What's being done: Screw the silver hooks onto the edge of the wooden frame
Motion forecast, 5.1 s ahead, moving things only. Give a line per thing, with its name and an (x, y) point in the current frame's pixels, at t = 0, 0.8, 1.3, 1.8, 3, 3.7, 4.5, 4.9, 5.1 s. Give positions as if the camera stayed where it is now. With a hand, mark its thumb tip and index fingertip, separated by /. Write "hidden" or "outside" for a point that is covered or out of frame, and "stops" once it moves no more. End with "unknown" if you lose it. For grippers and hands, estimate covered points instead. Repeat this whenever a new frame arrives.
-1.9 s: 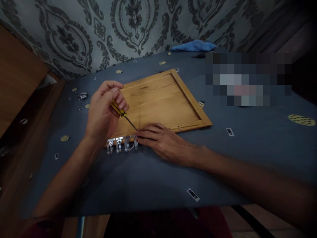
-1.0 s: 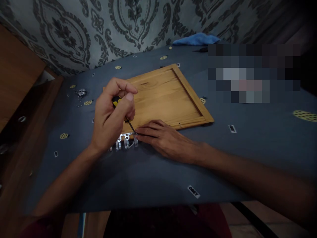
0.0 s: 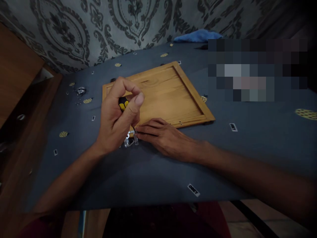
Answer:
yellow and black screwdriver: (127, 111) (126, 111) (121, 111) (124, 112) (142, 102) stops
left hand: (148, 93)/(141, 99) (143, 91)/(139, 98) (136, 84)/(134, 95) (142, 92)/(138, 98) (136, 127)/(134, 112) (138, 146)/(134, 120) stops

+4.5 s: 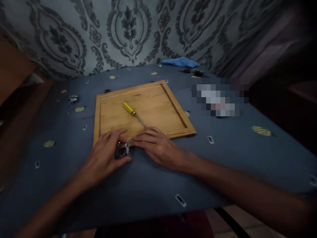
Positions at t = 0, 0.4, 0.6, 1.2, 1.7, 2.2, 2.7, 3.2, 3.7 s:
left hand: (128, 155)/(126, 132) (128, 156)/(127, 131) (128, 156)/(127, 131) (127, 156)/(126, 132) (126, 156)/(127, 132) (126, 156)/(127, 133) (124, 160)/(121, 129) (117, 160)/(123, 134) (118, 157)/(122, 133)

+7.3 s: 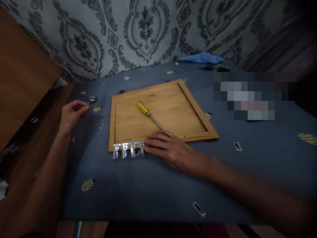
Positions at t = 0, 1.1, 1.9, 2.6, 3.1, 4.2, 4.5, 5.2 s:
silver hook rack: (129, 149) (137, 148) (137, 149) (137, 150) stops

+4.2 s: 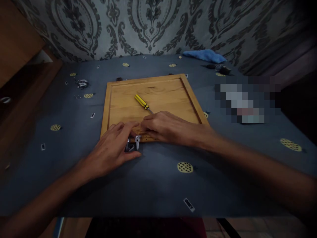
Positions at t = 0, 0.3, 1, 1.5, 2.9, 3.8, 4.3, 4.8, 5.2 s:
left hand: (138, 151)/(140, 126) (139, 152)/(140, 126) (139, 152)/(140, 126) (139, 153)/(140, 129) (139, 152)/(138, 134) (139, 153)/(139, 133) (139, 152)/(139, 134) (139, 152)/(140, 129) (138, 151)/(139, 128)
right hand: (146, 130)/(148, 134) (147, 133)/(141, 135) (141, 139)/(138, 141) (139, 140)/(135, 144) (140, 141)/(135, 145) (140, 140)/(137, 144) (138, 141)/(139, 147) (147, 119)/(140, 117) (142, 107)/(140, 102)

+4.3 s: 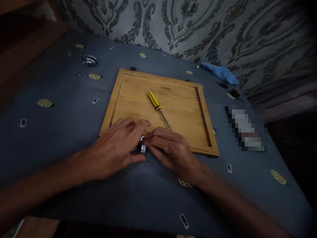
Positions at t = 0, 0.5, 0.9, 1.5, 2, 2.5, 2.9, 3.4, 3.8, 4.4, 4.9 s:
yellow and black screwdriver: (158, 108) (158, 108) (154, 103) (184, 123) (177, 128) (177, 130) (175, 128) (174, 123) (177, 127) (192, 135) (173, 117)
left hand: (142, 155)/(148, 135) (141, 154)/(150, 130) (141, 153)/(149, 128) (143, 155)/(149, 129) (142, 154)/(150, 127) (143, 155)/(150, 127) (143, 154)/(151, 130) (143, 152)/(148, 133) (142, 152)/(149, 134) (143, 153)/(148, 130) (142, 154)/(147, 130)
right hand: (146, 143)/(144, 150) (162, 121)/(154, 116) (152, 105)/(151, 99) (180, 120)/(181, 124) (171, 130)/(172, 132) (165, 132)/(172, 135) (153, 135)/(166, 132) (153, 130)/(162, 132) (160, 137)/(165, 141) (162, 137)/(176, 142) (159, 119)/(169, 127)

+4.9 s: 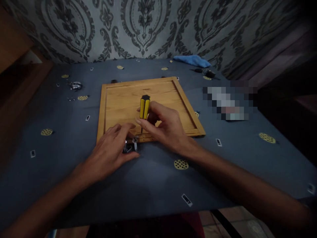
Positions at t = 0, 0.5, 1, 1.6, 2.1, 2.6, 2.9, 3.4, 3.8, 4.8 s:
yellow and black screwdriver: (144, 115) (132, 112) (132, 121) (133, 122) (133, 122) (133, 122) (133, 122) (132, 120) (118, 105) (130, 123)
silver hook rack: (130, 145) (130, 145) (129, 145) (130, 145) (130, 146) (130, 146) (121, 144) stops
left hand: (137, 152)/(136, 131) (136, 152)/(135, 132) (136, 152)/(135, 131) (136, 152)/(135, 131) (136, 152)/(135, 133) (136, 152)/(136, 131) (132, 134)/(129, 126) (125, 121)/(126, 122) (112, 100)/(105, 88) (127, 114)/(139, 102)
right hand: (136, 119)/(148, 123) (138, 126)/(136, 127) (144, 126)/(140, 128) (144, 157)/(135, 145) (146, 151)/(135, 147) stops

